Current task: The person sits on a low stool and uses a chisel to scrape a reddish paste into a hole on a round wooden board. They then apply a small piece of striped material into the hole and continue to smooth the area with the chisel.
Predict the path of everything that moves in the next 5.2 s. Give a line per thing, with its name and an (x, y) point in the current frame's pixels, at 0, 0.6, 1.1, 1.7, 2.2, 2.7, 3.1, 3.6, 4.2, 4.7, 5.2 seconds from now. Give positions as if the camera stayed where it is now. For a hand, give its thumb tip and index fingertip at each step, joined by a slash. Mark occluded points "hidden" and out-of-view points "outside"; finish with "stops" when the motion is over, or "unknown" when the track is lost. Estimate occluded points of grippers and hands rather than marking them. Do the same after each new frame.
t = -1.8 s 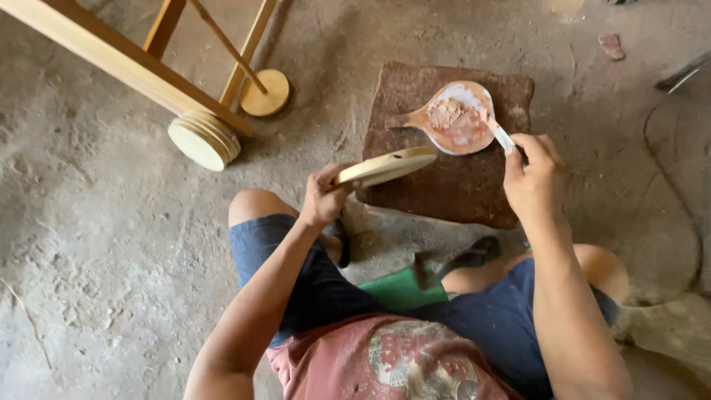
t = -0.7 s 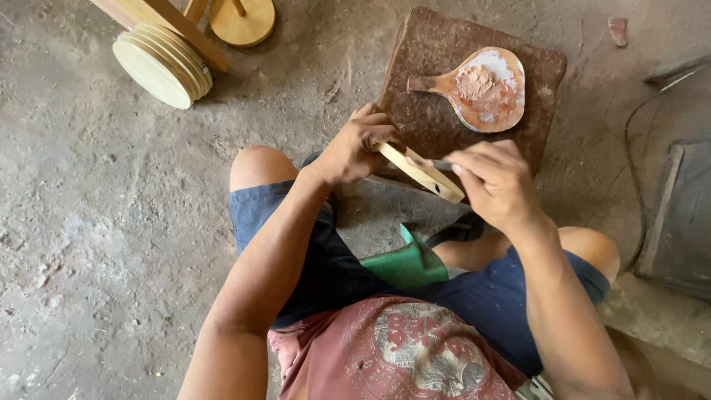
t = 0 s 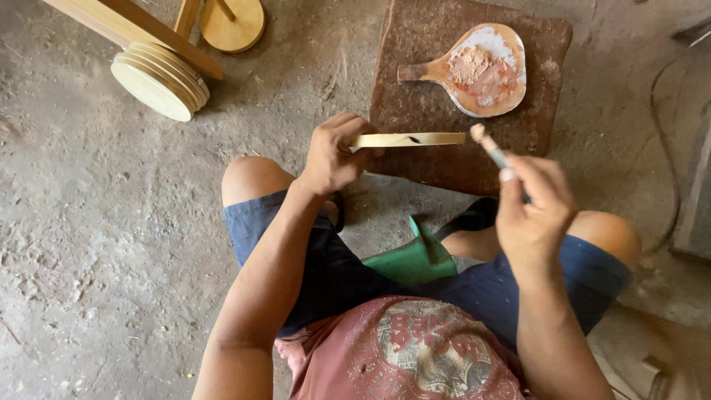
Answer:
round wooden board: (408, 140) (403, 129) (415, 142) (418, 137) (421, 140) (420, 139) (423, 139) (421, 139) (427, 138) (427, 134) (433, 127)
flat metal chisel blade: (500, 159) (503, 163) (456, 161) (477, 166) (467, 162) (462, 163) (470, 157) (488, 154) (475, 161) (457, 158) (469, 145)
left hand: (372, 151)/(374, 137) (371, 142)/(370, 124) (388, 155)/(389, 139) (396, 150)/(389, 137) (401, 151)/(396, 140) (396, 151)/(397, 140) (401, 151)/(398, 140) (402, 151)/(396, 139) (402, 151)/(400, 141) (401, 145)/(397, 136) (406, 142)/(399, 135)
right hand: (510, 170)/(509, 158) (509, 171)/(510, 155) (464, 174)/(457, 153) (496, 182)/(485, 162) (485, 177)/(470, 158) (477, 179)/(466, 159) (489, 171)/(480, 155) (503, 168)/(490, 153) (494, 179)/(483, 163) (471, 176)/(460, 155) (475, 168)/(475, 150)

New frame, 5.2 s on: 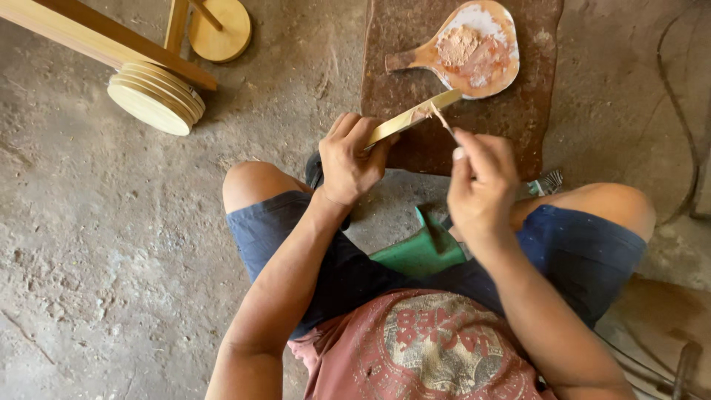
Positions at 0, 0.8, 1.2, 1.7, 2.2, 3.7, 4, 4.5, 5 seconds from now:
round wooden board: (413, 117) (411, 113) (409, 115) (410, 119) (417, 126) (427, 148) stops
flat metal chisel blade: (451, 131) (428, 141) (416, 105) (426, 135) (432, 126) (477, 157) (464, 167) (453, 171) (465, 174)
left hand: (389, 135)/(380, 129) (388, 137)/(385, 126) (388, 142)/(383, 126) (383, 145)/(379, 132) (393, 153)/(387, 143) (398, 172)/(397, 158) (398, 171)/(399, 158) (396, 171)/(399, 156) (401, 166)/(397, 156)
right hand: (460, 154)/(458, 135) (449, 158)/(437, 139) (425, 132)/(423, 104) (436, 163)/(431, 141) (433, 133)/(441, 150) (504, 170)/(486, 153) (490, 182)/(469, 163) (476, 185)/(455, 165) (484, 188)/(476, 168)

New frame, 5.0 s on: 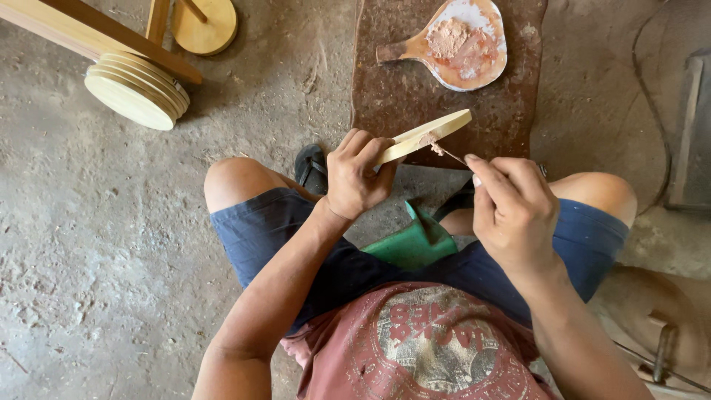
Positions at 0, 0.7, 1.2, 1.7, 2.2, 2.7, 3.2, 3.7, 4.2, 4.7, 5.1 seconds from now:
round wooden board: (422, 138) (419, 139) (419, 139) (379, 123) (401, 118) stops
flat metal chisel blade: (461, 161) (454, 167) (486, 146) (485, 59) (515, 99) stops
crumpled striped plastic wrapper: (536, 170) (536, 170) (536, 170) (536, 170) (536, 170) (536, 170) (536, 170) (535, 167) (628, 154) (493, 235) (462, 231)
left hand: (396, 156)/(393, 145) (395, 157)/(391, 145) (395, 156)/(389, 142) (386, 173)/(397, 150) (572, 217)/(573, 215) (549, 122)/(529, 143) (569, 149)/(557, 151) (565, 147)/(561, 144) (523, 170)/(523, 158) (464, 234)/(461, 228) (439, 223)/(436, 224)
right hand: (480, 176)/(472, 156) (464, 172)/(458, 160) (497, 157)/(492, 145) (485, 72)/(495, 64) (637, 174)/(636, 172) (526, 198)/(530, 195) (520, 195)/(527, 191) (523, 176)/(547, 173) (594, 164)/(599, 161) (471, 234)/(475, 225) (450, 225)/(451, 216)

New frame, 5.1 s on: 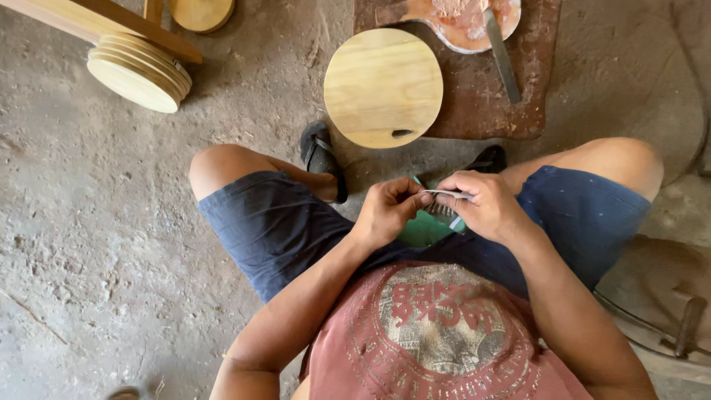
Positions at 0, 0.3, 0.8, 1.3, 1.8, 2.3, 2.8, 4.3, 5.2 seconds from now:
round wooden board: (383, 89) (383, 89) (383, 89) (383, 89) (383, 89) (383, 89) (383, 89) (384, 118) (365, 122)
crumpled striped plastic wrapper: (447, 208) (443, 201) (441, 193) (451, 185) (473, 108) (455, 122) stops
small striped plastic strip: hidden hidden hidden (401, 167) (397, 161) (400, 168) (389, 160) (433, 129) (401, 121)
left hand: (428, 199)/(426, 201) (428, 201)/(430, 202) (421, 186)/(420, 190) (404, 169)/(400, 173) (396, 163)/(395, 160) (404, 170)/(404, 169) (383, 158)/(386, 154) (351, 134)/(360, 108) (395, 125)/(367, 115)
right hand: (440, 201)/(442, 191) (441, 203)/(441, 190) (430, 198)/(437, 180) (444, 180)/(451, 174) (456, 120)/(470, 107) (412, 170)/(419, 169) (426, 184)/(417, 174) (452, 132)/(453, 129) (413, 120)/(418, 121)

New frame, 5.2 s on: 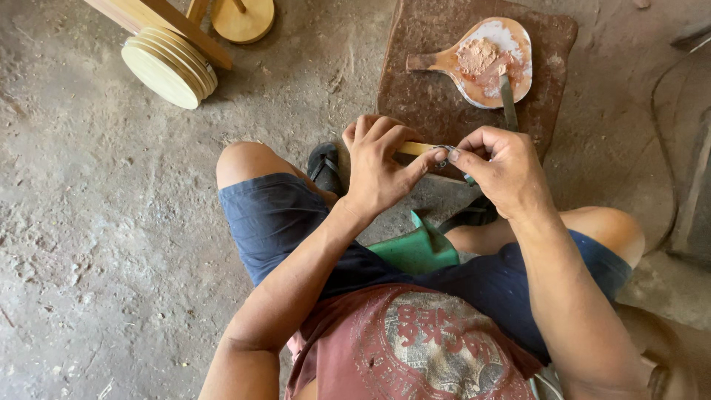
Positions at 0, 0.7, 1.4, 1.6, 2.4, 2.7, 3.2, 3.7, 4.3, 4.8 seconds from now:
round wooden board: (413, 149) (415, 150) (416, 137) (418, 137) (417, 145) (417, 140) (416, 138) (414, 143) (421, 157) (432, 147)
small striped plastic strip: (443, 154) (443, 156) (449, 140) (453, 140) (451, 153) (444, 144) (443, 142) (439, 148) (399, 163) (413, 207)
left hand: (440, 156)/(414, 143) (440, 150)/(418, 145) (441, 153)/(452, 121) (444, 154)/(448, 120) (440, 160)/(447, 132) (433, 153)/(439, 124) (437, 153)/(437, 122) (430, 156)/(428, 126) (388, 169)/(395, 139) (367, 174)/(351, 104)
right hand: (453, 156)/(456, 158) (443, 157)/(448, 149) (451, 140)/(461, 133) (451, 143)/(463, 129) (461, 148)/(460, 146) (446, 154)/(457, 137) (442, 149)/(453, 132) (468, 148)/(463, 143) (488, 153)/(476, 169) (487, 156)/(476, 125)

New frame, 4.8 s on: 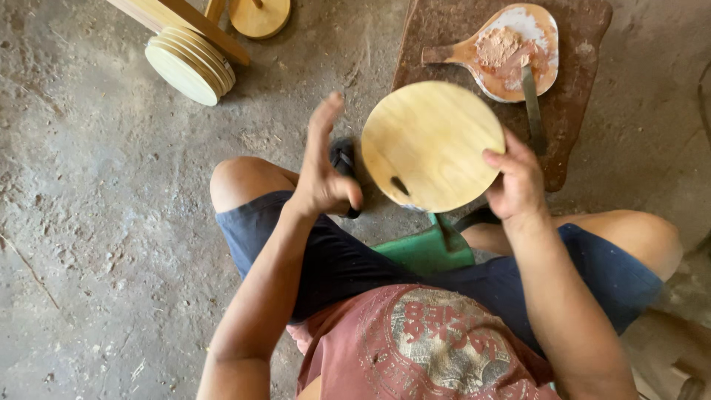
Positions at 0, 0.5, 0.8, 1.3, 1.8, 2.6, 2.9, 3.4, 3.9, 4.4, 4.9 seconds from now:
round wooden board: (433, 146) (417, 138) (398, 125) (404, 130) (404, 130) (404, 130) (404, 130) (404, 130) (408, 126) stops
flat metal chisel blade: (533, 107) (544, 87) (541, 93) (563, 74) (559, 47) (535, 45) (500, 49) (489, 43) (462, 79) (415, 83) (418, 80)
left hand: (359, 180)/(342, 109) (374, 138)/(376, 134) (398, 165)/(397, 157) (401, 124)/(383, 109) (448, 69)/(442, 51) (445, 56)/(442, 52) (445, 58)/(444, 52) (445, 57)/(443, 56) (422, 140)/(405, 92) (421, 142)/(405, 100) (419, 133)/(405, 99)
right hand: (487, 156)/(477, 123) (522, 110)/(531, 99) (528, 112)/(547, 109) (558, 101)/(562, 99) (566, 85)/(567, 69) (541, 94)/(540, 79) (523, 94)/(518, 73) (515, 85)/(507, 63) (499, 119)/(493, 103) (459, 119)/(451, 102) (465, 116)/(455, 98)

